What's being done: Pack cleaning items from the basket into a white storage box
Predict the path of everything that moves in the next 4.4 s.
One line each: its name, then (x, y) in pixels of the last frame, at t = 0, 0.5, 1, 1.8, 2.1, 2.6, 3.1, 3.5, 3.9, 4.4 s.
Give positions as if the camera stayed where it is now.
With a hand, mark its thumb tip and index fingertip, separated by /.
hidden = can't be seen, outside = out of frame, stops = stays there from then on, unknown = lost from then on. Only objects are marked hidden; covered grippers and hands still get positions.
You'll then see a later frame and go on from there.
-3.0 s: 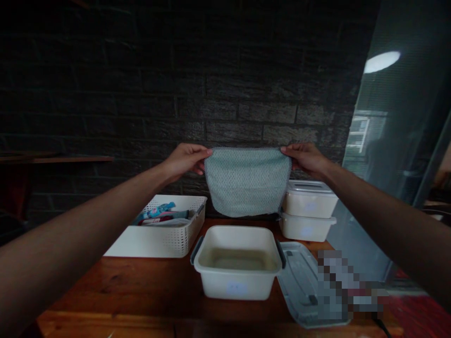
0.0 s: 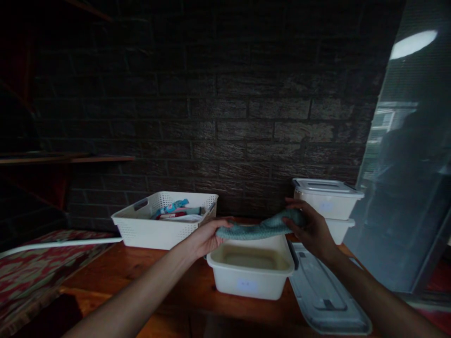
light green cleaning cloth: (259, 228) (257, 240) (242, 239) (237, 244) (236, 244) (234, 244) (238, 240) (235, 238) (233, 236) (237, 237)
left hand: (231, 225)/(234, 215) (243, 219)/(248, 205) (239, 220)/(241, 211) (237, 226)/(236, 226) stops
right hand: (287, 218)/(288, 211) (279, 224)/(278, 206) (247, 219)/(249, 218) (242, 227)/(243, 232) (241, 226)/(242, 232) (241, 228)/(242, 230) (250, 218)/(251, 226) (249, 218)/(247, 215) (248, 217)/(245, 215) (252, 215)/(249, 219)

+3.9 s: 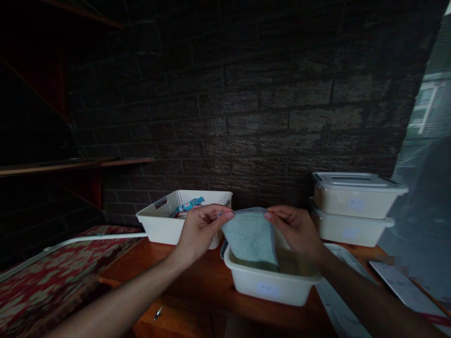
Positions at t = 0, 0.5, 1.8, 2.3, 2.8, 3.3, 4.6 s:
light green cleaning cloth: (251, 237) (255, 238) (254, 244) (258, 241) (257, 243) (256, 229) (254, 217)
left hand: (233, 215)/(234, 213) (233, 221)/(234, 214) (254, 220)/(257, 216) (236, 227)/(236, 233) (266, 213)/(266, 216) (249, 194)/(249, 197) (249, 181)/(248, 183)
right hand: (266, 217)/(262, 213) (270, 214)/(266, 218) (262, 218)/(257, 222) (271, 217)/(269, 221) (266, 214)/(262, 219) (275, 223)/(273, 232) (282, 238)/(282, 238)

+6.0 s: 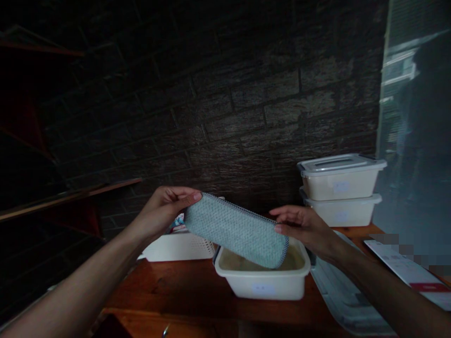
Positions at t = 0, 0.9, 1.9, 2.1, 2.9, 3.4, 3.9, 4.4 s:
light green cleaning cloth: (236, 231) (237, 234) (243, 235) (247, 233) (249, 233) (247, 227) (251, 223) (252, 227)
left hand: (201, 197)/(204, 198) (196, 212)/(200, 211) (202, 218)/(205, 216) (206, 220)/(209, 217) (205, 221)/(207, 220) (208, 213)/(210, 214) (211, 209)/(211, 211) (211, 212)/(212, 214)
right hand: (275, 230)/(269, 217) (281, 225)/(281, 228) (289, 223)/(290, 227) (292, 217)/(293, 226) (296, 212)/(302, 225) (291, 201)/(295, 213) (290, 196)/(295, 205) (292, 199)/(297, 208)

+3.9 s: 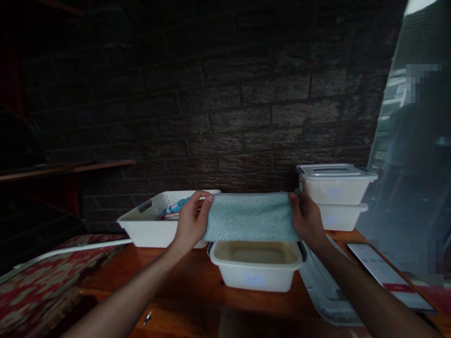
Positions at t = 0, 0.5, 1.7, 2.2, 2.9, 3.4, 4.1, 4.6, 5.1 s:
light green cleaning cloth: (251, 217) (250, 220) (244, 222) (238, 234) (242, 231) (247, 222) (250, 216) (259, 179) (262, 197)
left hand: (213, 199)/(212, 201) (212, 202)/(212, 205) (206, 206)/(207, 209) (241, 203)/(244, 207) (245, 204)/(246, 207) (241, 199)/(246, 199) (245, 193)/(249, 191) (235, 207)/(240, 202) (224, 195)/(229, 200)
right hand: (291, 195)/(294, 204) (292, 199)/(294, 207) (291, 210)/(293, 219) (266, 222)/(264, 207) (242, 207)/(249, 211) (244, 192)/(252, 195) (244, 181)/(256, 189) (269, 136)/(273, 145) (291, 174)/(296, 185)

